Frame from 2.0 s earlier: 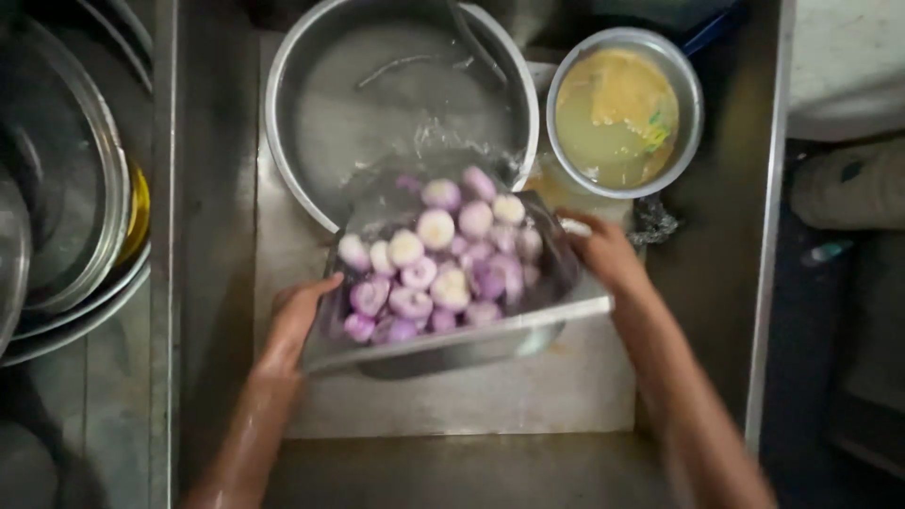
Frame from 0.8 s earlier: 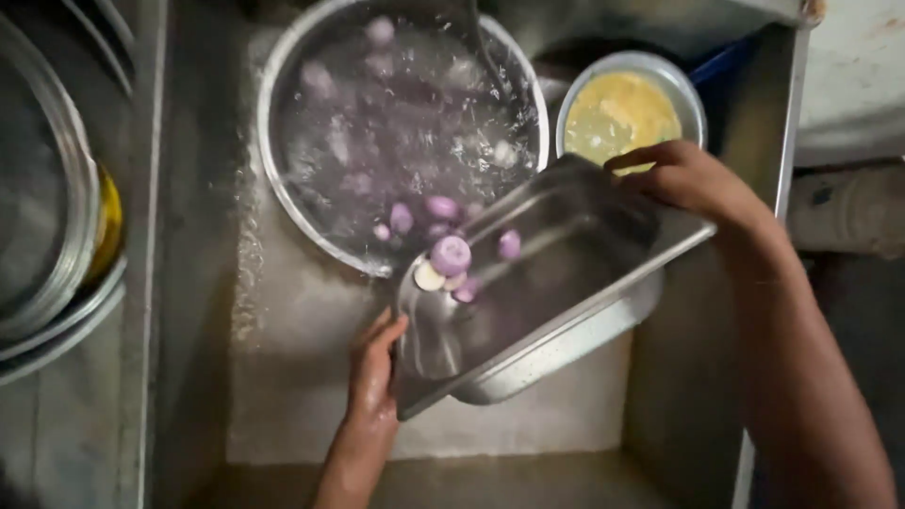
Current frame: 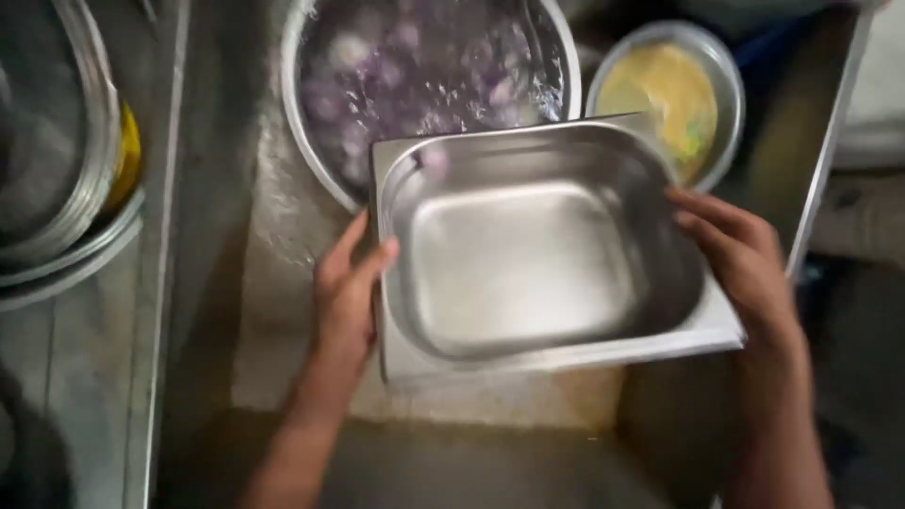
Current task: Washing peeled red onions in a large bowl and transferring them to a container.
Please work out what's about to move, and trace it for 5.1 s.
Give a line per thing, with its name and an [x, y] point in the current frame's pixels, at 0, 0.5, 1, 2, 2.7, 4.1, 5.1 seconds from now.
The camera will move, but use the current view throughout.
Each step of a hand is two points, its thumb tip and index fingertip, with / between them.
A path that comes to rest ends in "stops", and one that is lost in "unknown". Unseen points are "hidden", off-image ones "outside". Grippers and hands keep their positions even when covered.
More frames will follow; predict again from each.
rectangular steel pan: [544, 254] [438, 373] [415, 312] stops
peeled red onions: [410, 85] [410, 85] [410, 85] [418, 95] [422, 107] [407, 92] [422, 115]
left hand: [389, 263]/[379, 234] [360, 382]/[340, 351] [336, 299]/[321, 273] [436, 164]/[437, 166] [411, 169]/[420, 167] [380, 339]/[390, 336] [428, 181]/[427, 187]
right hand: [685, 229]/[670, 214] [531, 377]/[521, 355] [534, 305]/[541, 293] [445, 164]/[441, 164] [448, 162]/[426, 172] outside [430, 186]/[443, 179]

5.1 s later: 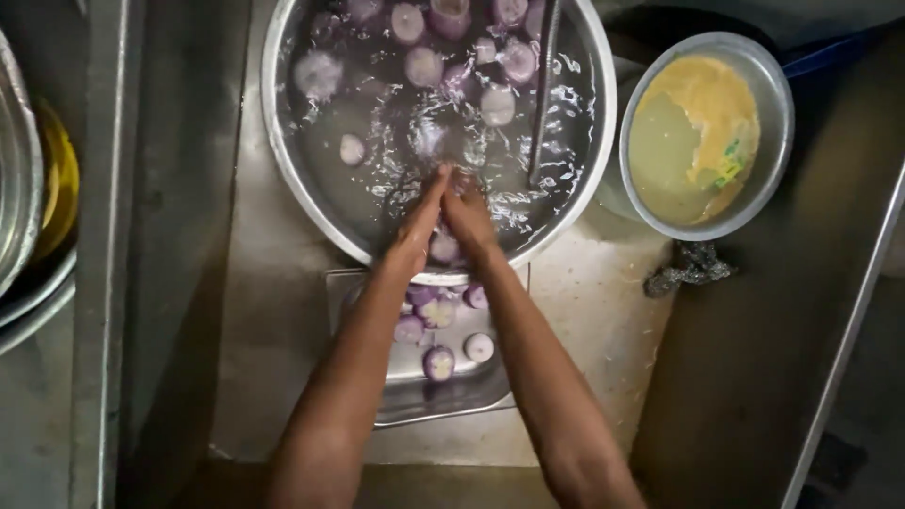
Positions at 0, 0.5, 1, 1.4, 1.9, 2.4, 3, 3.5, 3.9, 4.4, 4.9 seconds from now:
peeled red onions: [438, 92] [441, 103] [436, 115] [432, 124] [422, 123] [422, 123] [436, 245] [434, 335] [414, 330] [414, 330] [402, 213]
left hand: [442, 175]/[437, 177] [429, 177]/[431, 185] [420, 172]/[430, 172] [442, 327]/[435, 299] [390, 325]/[381, 295] [430, 179]/[413, 156] [442, 189]/[434, 183] [420, 293]/[423, 271] [386, 192]/[355, 154] [410, 152]/[405, 138] [409, 162]/[384, 134]
right hand: [443, 178]/[456, 166] [443, 189]/[435, 200] [450, 172]/[426, 182] [462, 318]/[448, 297] [510, 322]/[515, 291] [464, 118]/[473, 92] [432, 200]/[427, 195] [445, 306]/[443, 272] [512, 184]/[515, 164] [416, 155]/[421, 142] [409, 177]/[396, 180]

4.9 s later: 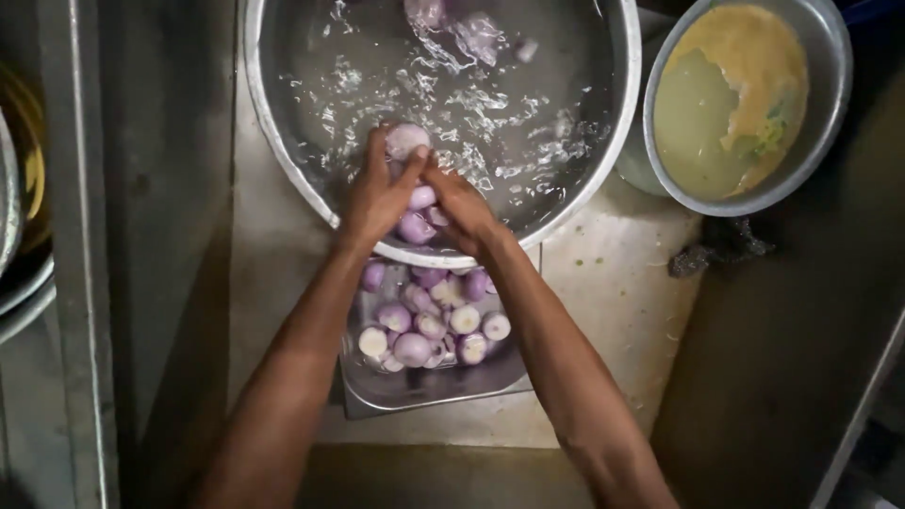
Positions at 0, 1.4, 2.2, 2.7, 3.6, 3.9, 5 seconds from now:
peeled red onions: [417, 205] [464, 303] [428, 291] [435, 304] [440, 312] stops
left hand: [423, 150]/[396, 119] [464, 27]/outside [438, 132]/[436, 148] [440, 280]/[434, 250] [338, 134]/[334, 97] [356, 119]/[350, 109] [366, 378]/[361, 357]
right hand: [424, 166]/[411, 169] [488, 13]/[482, 19] [452, 144]/[438, 132] [457, 293]/[456, 258] [395, 143]/[414, 119] [373, 131]/[361, 95] outside

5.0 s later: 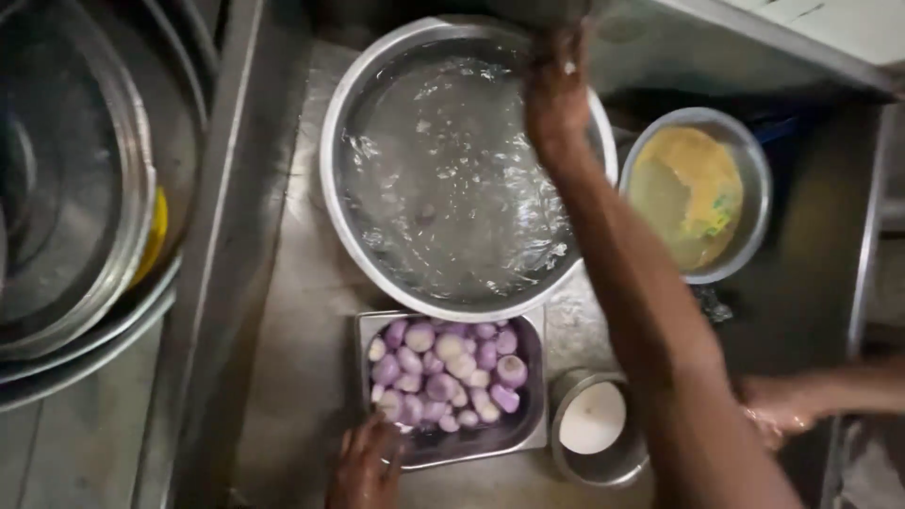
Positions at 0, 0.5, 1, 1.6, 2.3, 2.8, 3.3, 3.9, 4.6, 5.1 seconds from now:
flexible metal hose: [573, 35] [658, 208] [652, 329] [535, 294] [574, 294] [593, 317] [543, 352] [617, 322] [616, 357] [577, 357]
left hand: [395, 451]/[392, 429] [439, 400]/[434, 376] outside outside outside outside outside outside outside outside
right hand: [537, 97]/[542, 65] [522, 414]/[527, 387] outside outside/[479, 507] outside outside outside outside outside outside

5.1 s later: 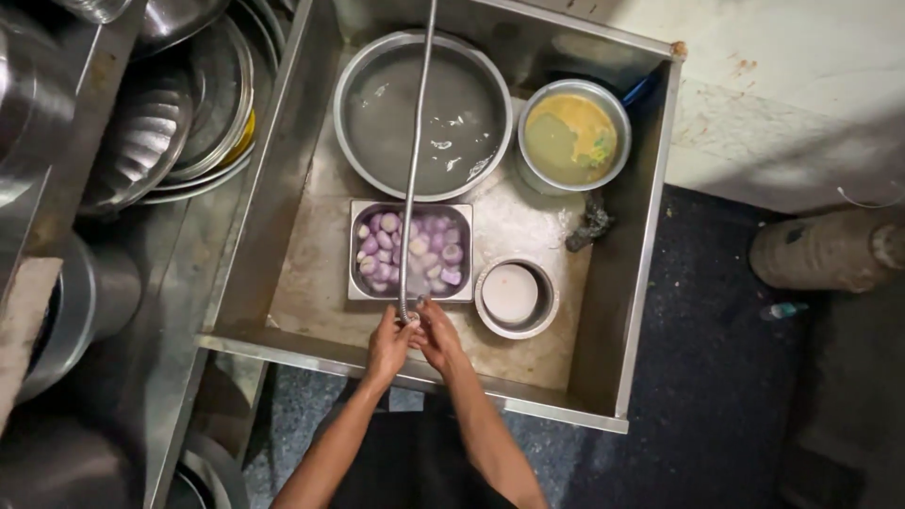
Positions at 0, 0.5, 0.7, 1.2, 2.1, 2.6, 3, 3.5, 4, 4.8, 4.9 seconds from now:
flexible metal hose: [414, 156] [423, 167] [421, 168] [426, 175] [431, 179] [425, 176] [423, 179] [426, 183] [428, 188] [452, 180] [455, 175]
left hand: [415, 323]/[412, 316] [420, 330]/[412, 326] [420, 331]/[408, 327] [420, 337]/[407, 331] [432, 338]/[420, 332] [419, 335]/[407, 315] [412, 328]/[402, 310] [418, 337]/[410, 327] [430, 342]/[428, 341] [464, 340]/[462, 340] [468, 337]/[465, 338]
right hand: [420, 306]/[418, 295] [417, 312]/[414, 304] [417, 313]/[416, 304] [418, 314]/[421, 297] [412, 307]/[414, 303] [412, 300]/[412, 296] [421, 295]/[421, 289] [429, 305]/[432, 302] [457, 318]/[459, 318] [492, 315]/[494, 316] [498, 301]/[500, 300]

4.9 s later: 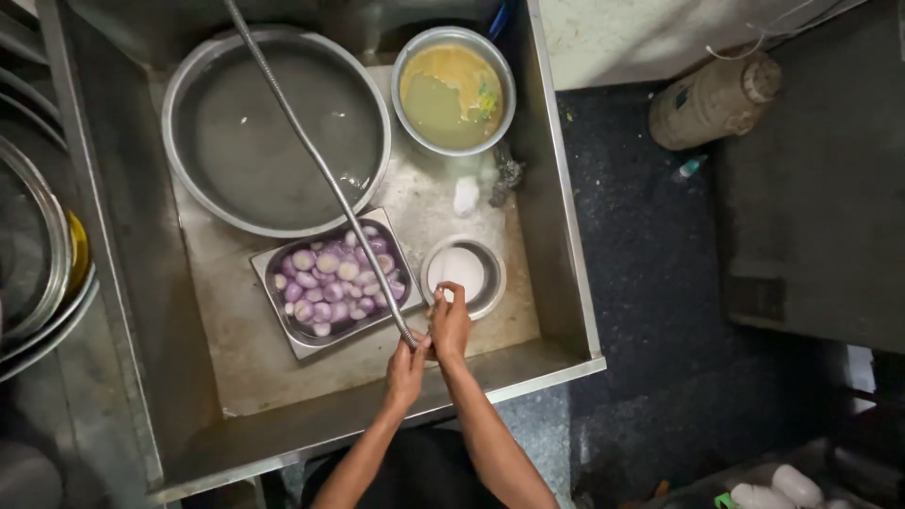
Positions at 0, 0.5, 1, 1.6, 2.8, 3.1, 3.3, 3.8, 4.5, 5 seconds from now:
rectangular steel pan: [338, 283] [338, 283] [338, 283] [338, 283] [339, 312] [341, 310] [344, 308] [346, 308] [344, 319] [341, 302]
peeled red onions: [337, 280] [337, 280] [337, 280] [337, 280] [335, 305] [339, 301] [344, 299] [346, 298] [348, 304] [344, 292]
flexible metal hose: [330, 177] [314, 165] [292, 142] hidden hidden hidden hidden hidden hidden hidden
left hand: [426, 339]/[423, 339] [419, 329]/[419, 331] [373, 291]/[377, 292] [286, 230]/[249, 218] [306, 357]/[302, 348] [313, 357]/[312, 348] [315, 357]/[315, 349] [321, 364]/[316, 358] [327, 386]/[322, 374] [324, 361]/[286, 320]
right hand: [439, 291]/[441, 287] [403, 276]/[403, 271] [377, 259]/[388, 233] [404, 305]/[406, 301] [367, 268]/[377, 245] [361, 269]/[375, 244] [364, 271]/[379, 247] [369, 265]/[378, 241] [364, 276]/[352, 253] [360, 275]/[352, 251]

